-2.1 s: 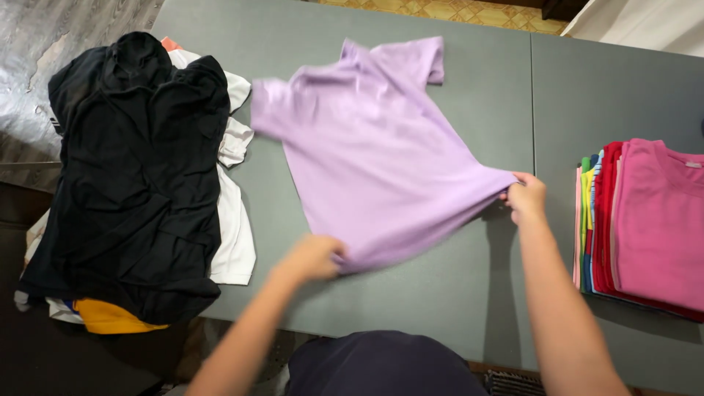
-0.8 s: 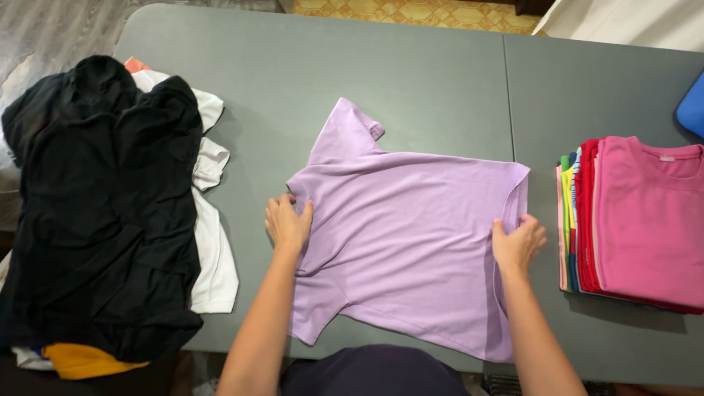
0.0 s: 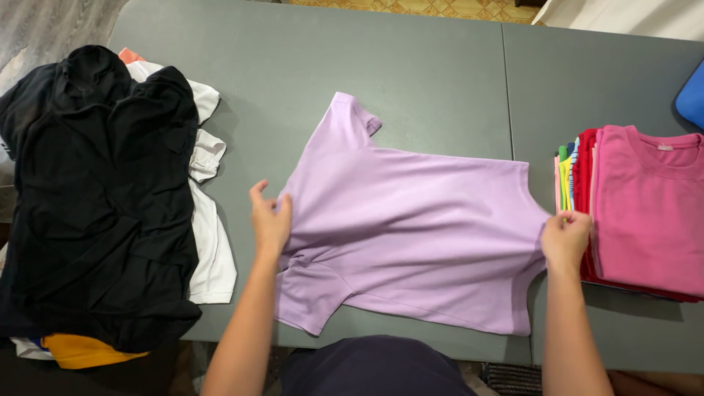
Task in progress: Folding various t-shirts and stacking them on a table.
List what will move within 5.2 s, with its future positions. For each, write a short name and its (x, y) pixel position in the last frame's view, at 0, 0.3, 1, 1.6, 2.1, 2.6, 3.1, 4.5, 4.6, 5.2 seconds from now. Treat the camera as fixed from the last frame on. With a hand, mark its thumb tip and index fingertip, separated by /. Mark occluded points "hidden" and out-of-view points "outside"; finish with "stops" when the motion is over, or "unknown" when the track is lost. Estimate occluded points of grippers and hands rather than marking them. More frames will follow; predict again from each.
lavender t-shirt: (407, 231) (407, 231) (396, 227) (402, 204) (398, 193) (400, 194) (396, 187) (390, 190) stops
left hand: (286, 193)/(262, 180) (290, 204)/(268, 180) (298, 161)/(287, 164) (304, 102)/(298, 102) (323, 97)/(329, 81) (361, 111)/(361, 108) (378, 130)/(372, 103) (267, 194)/(250, 182) (265, 201)/(242, 184) (279, 252)/(272, 255)
right hand: (556, 217)/(563, 214) (524, 229)/(542, 227) (511, 164)/(523, 165) (517, 136)/(519, 139) (505, 130)/(510, 127) (529, 134)/(533, 132) (507, 142)/(526, 134) (517, 226)/(522, 225) (517, 234)/(526, 230) (511, 265)/(511, 270)

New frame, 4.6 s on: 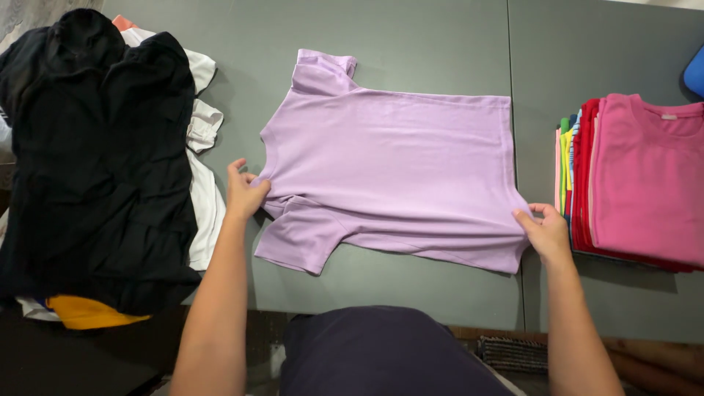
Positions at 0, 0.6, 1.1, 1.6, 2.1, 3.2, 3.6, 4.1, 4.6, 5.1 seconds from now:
lavender t-shirt: (391, 171) (387, 169) (387, 174) (383, 169) (387, 182) (379, 186) (377, 210) (378, 218) (380, 222) (379, 229)
left hand: (267, 180)/(245, 163) (282, 228)/(276, 231) (275, 213)/(258, 226) (280, 232)/(242, 218) (274, 240)/(260, 248) (285, 244)/(279, 221) (265, 275)/(252, 236) (338, 258)/(307, 225) (308, 242)/(264, 225) (292, 157)/(267, 139)
right hand: (517, 210)/(525, 208) (510, 242)/(510, 246) (506, 251)/(503, 256) (513, 257)/(510, 260) (524, 252)/(519, 261) (503, 242)/(510, 249) (498, 277)/(513, 280) (399, 279)/(404, 256) (436, 260)/(428, 255) (491, 146)/(498, 154)

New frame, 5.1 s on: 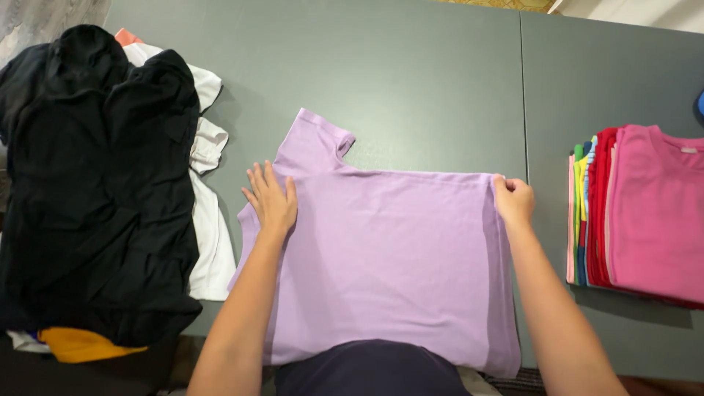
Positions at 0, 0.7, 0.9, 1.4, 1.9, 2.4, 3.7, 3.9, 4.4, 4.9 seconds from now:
lavender t-shirt: (380, 259) (383, 242) (384, 248) (394, 198) (385, 193) (380, 199) (380, 187) (374, 188) (379, 199) (380, 208)
left hand: (292, 181)/(266, 162) (313, 138)/(283, 119) (306, 138)/(292, 129) (310, 87)/(289, 74) (318, 205)/(280, 180) (282, 265)/(260, 226) (261, 207)/(249, 191) (245, 233)/(235, 210) (262, 225)/(241, 206) (258, 245)/(248, 232)
right hand: (499, 176)/(505, 184) (503, 157)/(505, 164) (506, 162)/(504, 161) (506, 138)/(514, 127) (452, 225)/(477, 202) (466, 293)/(472, 271) (498, 243)/(516, 225) (505, 253)/(522, 230) (502, 239)/(524, 228) (503, 249)/(523, 238)

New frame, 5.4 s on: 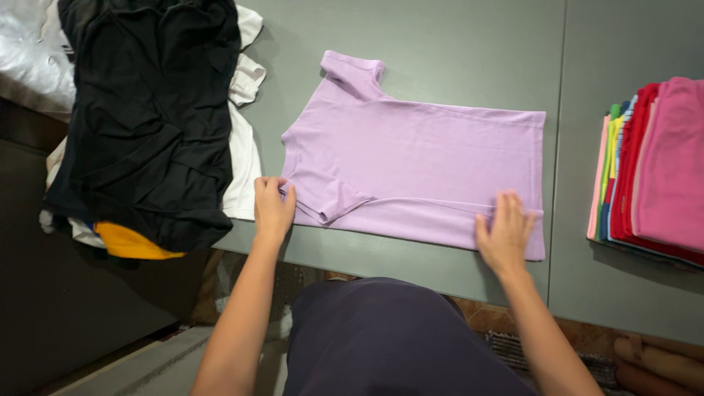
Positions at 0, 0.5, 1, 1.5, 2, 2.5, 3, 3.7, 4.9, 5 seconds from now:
lavender t-shirt: (409, 168) (410, 179) (407, 181) (404, 189) (407, 184) (397, 183) (414, 192) (415, 186) (400, 193) (401, 192)
left hand: (291, 187)/(278, 178) (289, 174)/(287, 175) (344, 202)/(336, 180) (352, 196)/(332, 165) (366, 199)/(324, 165) (343, 164)/(311, 138) (342, 124)/(312, 109) (316, 107)/(319, 99) (310, 140)/(297, 121) (328, 146)/(319, 123)
right hand: (478, 218)/(497, 194) (346, 202)/(341, 190) (347, 198)/(336, 177) (347, 177)/(356, 165) (319, 153)/(322, 149) (379, 161)/(379, 140) (539, 150)/(545, 139) (553, 166)/(557, 160) (523, 168)/(526, 158) (492, 161)/(496, 145)

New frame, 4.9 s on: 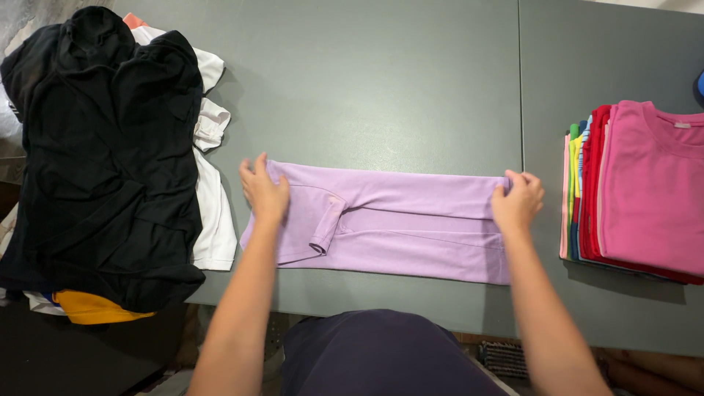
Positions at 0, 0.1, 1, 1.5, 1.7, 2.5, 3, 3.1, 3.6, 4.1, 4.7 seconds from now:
left hand: (282, 173)/(267, 154) (302, 178)/(290, 156) (305, 202)/(306, 183) (338, 222)/(324, 190) (348, 219)/(325, 191) (382, 230)/(380, 198) (392, 233)/(391, 202) (400, 233)/(397, 202) (344, 198)/(370, 189) (337, 205)/(345, 193) (354, 223)/(362, 198)
right hand: (500, 185)/(502, 174) (468, 181)/(471, 164) (353, 235)/(351, 216) (348, 258)/(343, 249) (382, 245)/(378, 236) (505, 195)/(512, 207) (506, 196)/(500, 192) (510, 184)/(500, 177) (396, 183)/(403, 171) (402, 215)/(400, 203) (426, 201)/(434, 179)

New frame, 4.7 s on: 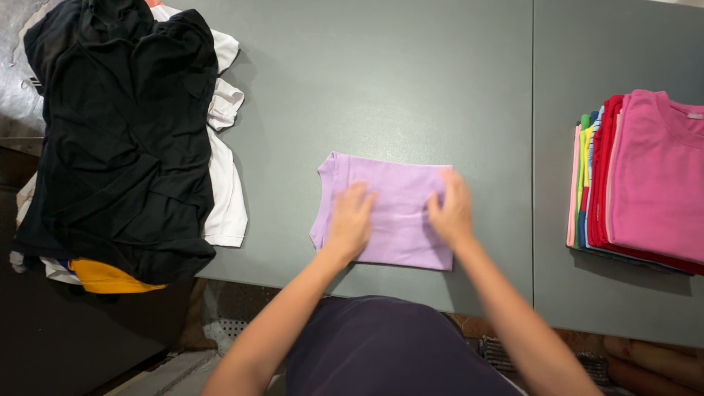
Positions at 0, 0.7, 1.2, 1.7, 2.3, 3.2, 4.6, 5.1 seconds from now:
lavender t-shirt: (385, 211) (386, 219) (391, 218) (389, 217) (482, 160) (441, 219) (598, 210) (615, 183)
left hand: (360, 214)/(368, 189) (388, 202)/(377, 171) (373, 198)/(352, 168) (424, 212)/(420, 182) (459, 110)/(467, 96) (435, 247)/(441, 216) (546, 196)/(547, 154) (571, 187)/(547, 163)
right hand: (432, 195)/(441, 173) (434, 185)/(441, 162) (420, 200)/(450, 175) (442, 259)/(467, 237) (534, 194)/(545, 183) (442, 243)/(459, 218) (654, 217)/(670, 166) (663, 207)/(691, 188)

